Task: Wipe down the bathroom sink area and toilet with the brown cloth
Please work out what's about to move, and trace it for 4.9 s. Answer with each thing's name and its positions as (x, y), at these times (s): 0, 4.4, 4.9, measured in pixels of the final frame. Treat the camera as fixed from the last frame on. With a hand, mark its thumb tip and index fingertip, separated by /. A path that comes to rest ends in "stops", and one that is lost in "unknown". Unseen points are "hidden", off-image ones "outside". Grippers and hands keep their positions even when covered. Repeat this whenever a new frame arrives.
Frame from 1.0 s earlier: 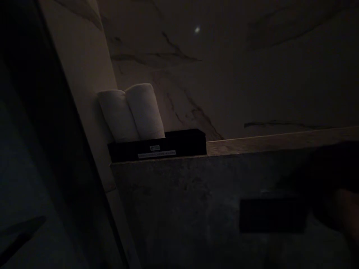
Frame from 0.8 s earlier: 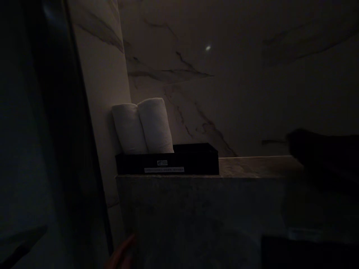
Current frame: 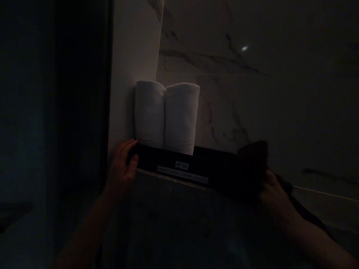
left hand: (137, 155)/(137, 142) (184, 137)/(186, 124) (165, 118)/(154, 95)

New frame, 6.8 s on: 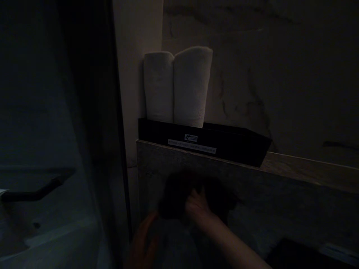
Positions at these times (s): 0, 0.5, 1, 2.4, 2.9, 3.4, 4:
dark brown cloth: (191, 194) (146, 201) (102, 217) outside hidden outside outside
right hand: (181, 204)/(182, 207) (142, 214)/(137, 213) (109, 210)/(98, 195) (97, 254)/(95, 245) unknown

